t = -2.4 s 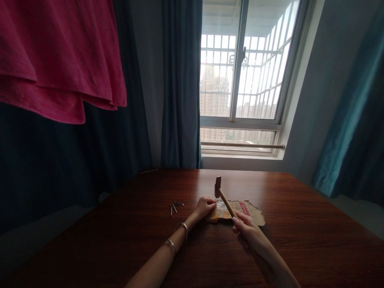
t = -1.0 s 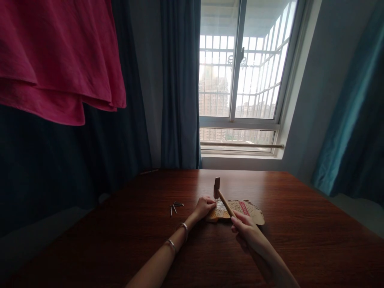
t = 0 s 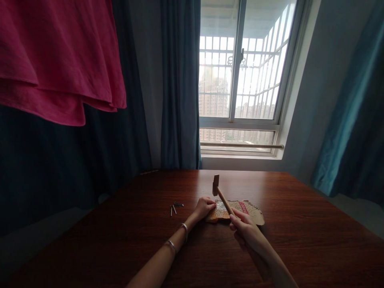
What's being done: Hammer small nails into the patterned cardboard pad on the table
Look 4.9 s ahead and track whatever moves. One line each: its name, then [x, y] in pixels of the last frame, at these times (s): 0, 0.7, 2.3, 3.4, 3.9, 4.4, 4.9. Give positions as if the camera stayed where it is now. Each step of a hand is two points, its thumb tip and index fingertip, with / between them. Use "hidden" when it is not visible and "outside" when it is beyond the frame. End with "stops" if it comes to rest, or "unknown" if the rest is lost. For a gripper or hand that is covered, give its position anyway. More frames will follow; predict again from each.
wooden-handled hammer: [226, 204] [228, 202] hidden [253, 203] stops
small metal nail: hidden hidden hidden [189, 195] [197, 196] [214, 197] [219, 200]
left hand: [216, 204]/[217, 207] [216, 204]/[217, 206] [166, 215]/[166, 215] [189, 197]/[190, 196] [199, 195]/[199, 193] [216, 194]/[215, 194] [220, 197]/[220, 197]

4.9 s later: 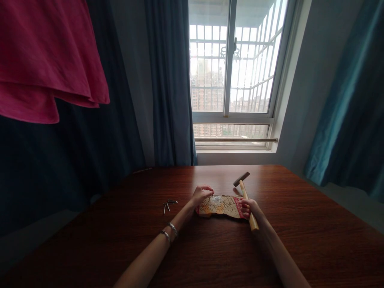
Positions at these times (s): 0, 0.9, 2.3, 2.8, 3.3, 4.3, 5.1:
wooden-handled hammer: [245, 196] [245, 197] [225, 199] stops
left hand: [214, 192]/[214, 192] [213, 195]/[213, 195] [213, 198]/[212, 198] stops
right hand: [239, 201]/[243, 201] [238, 201]/[242, 199] [226, 205]/[227, 207] [225, 205]/[228, 209] unknown

